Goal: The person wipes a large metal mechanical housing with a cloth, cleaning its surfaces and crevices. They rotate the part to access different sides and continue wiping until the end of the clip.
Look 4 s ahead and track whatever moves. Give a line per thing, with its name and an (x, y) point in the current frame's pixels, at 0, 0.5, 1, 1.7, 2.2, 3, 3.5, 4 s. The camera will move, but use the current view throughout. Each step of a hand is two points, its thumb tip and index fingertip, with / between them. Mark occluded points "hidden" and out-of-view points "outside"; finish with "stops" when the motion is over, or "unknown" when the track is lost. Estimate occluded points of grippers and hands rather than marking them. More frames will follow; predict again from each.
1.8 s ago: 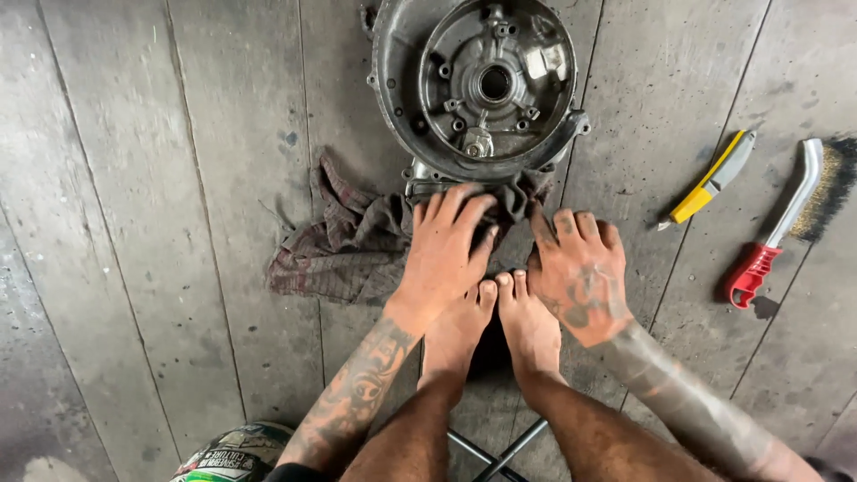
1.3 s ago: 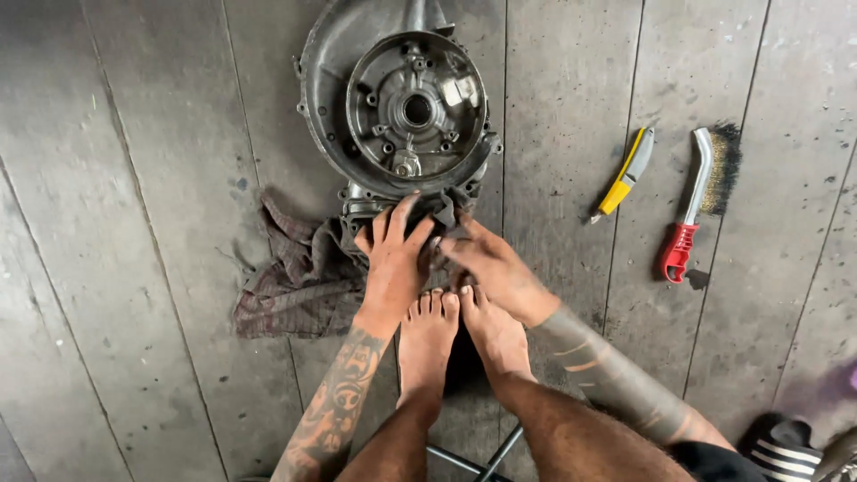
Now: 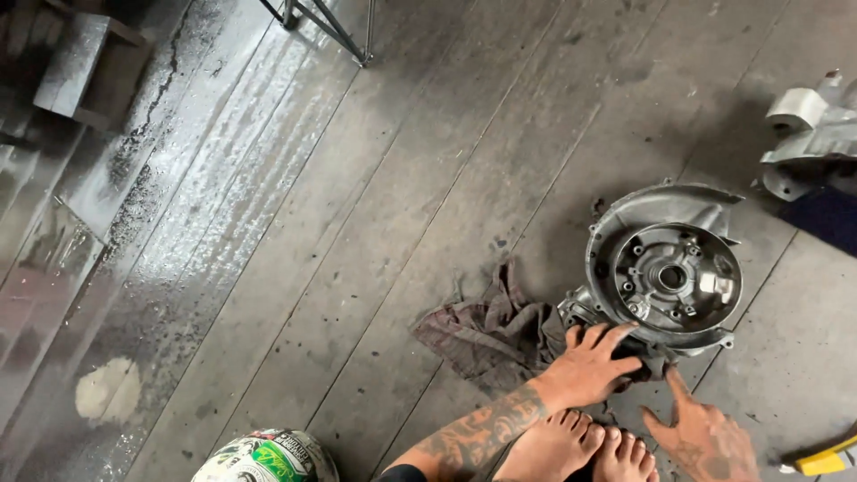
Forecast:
dark grey cloth rag: (506, 335) (494, 336) (496, 335) (496, 337) (489, 332) (512, 328) (513, 324) (535, 339)
left hand: (603, 372)/(639, 368) (609, 367)/(628, 355) (610, 367)/(628, 354) (604, 371)/(623, 350) (610, 377)/(624, 363) (629, 381)/(641, 363) (623, 372)/(630, 355) (546, 392)/(576, 367)
right hand: (642, 406)/(670, 371) (636, 394)/(654, 352) (650, 364)/(667, 368) (646, 369)/(662, 371) (641, 397)/(652, 387) (654, 377)/(659, 360) (653, 368)/(652, 354) (662, 472)/(660, 471)

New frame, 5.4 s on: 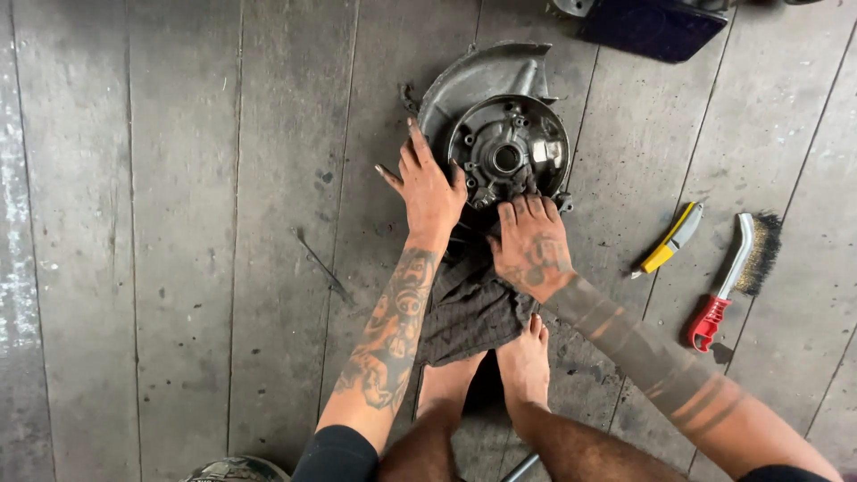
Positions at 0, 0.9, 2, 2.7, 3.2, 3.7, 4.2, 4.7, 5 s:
dark grey cloth rag: (475, 301) (483, 294) (488, 297) (489, 296) (491, 295) (491, 292) (498, 286) (504, 279) (509, 280)
large metal engine housing: (493, 150) (492, 147) (496, 160) (495, 161) (498, 172) (498, 170) (500, 171) (501, 186) (502, 187)
left hand: (449, 166)/(409, 124) (452, 162)/(406, 122) (437, 178)/(402, 138) (432, 186)/(403, 138) (434, 187)/(405, 137) (436, 189)/(409, 139) (439, 189)/(411, 134) (440, 194)/(416, 144) (450, 197)/(440, 149)
right hand: (485, 225)/(503, 197) (472, 153)/(480, 120) (468, 199)/(462, 187) (491, 199)/(493, 187) (523, 235)/(520, 222) (504, 217)/(509, 191) (534, 192)/(510, 175) (536, 237)/(548, 238) (541, 272)/(555, 272)

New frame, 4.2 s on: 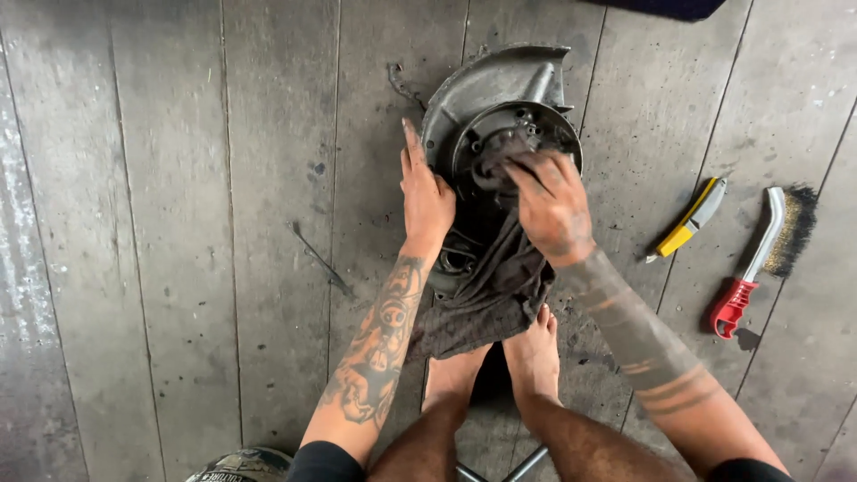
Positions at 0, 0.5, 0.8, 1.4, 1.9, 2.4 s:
dark grey cloth rag: (498, 278) (506, 270) (510, 271) (537, 258) (522, 274) (551, 301)
large metal engine housing: (498, 154) (500, 170) (500, 172) (499, 178) (498, 179) (498, 185)
left hand: (433, 177)/(400, 119) (436, 182)/(407, 130) (446, 185)/(432, 134) (532, 304)/(524, 238) (521, 291)/(506, 225) (506, 317)/(532, 311)
right hand: (534, 177)/(508, 159) (538, 224)/(552, 225) (544, 262)/(559, 262) (564, 247)/(561, 233) (534, 259)/(529, 217) (606, 300)/(615, 290)

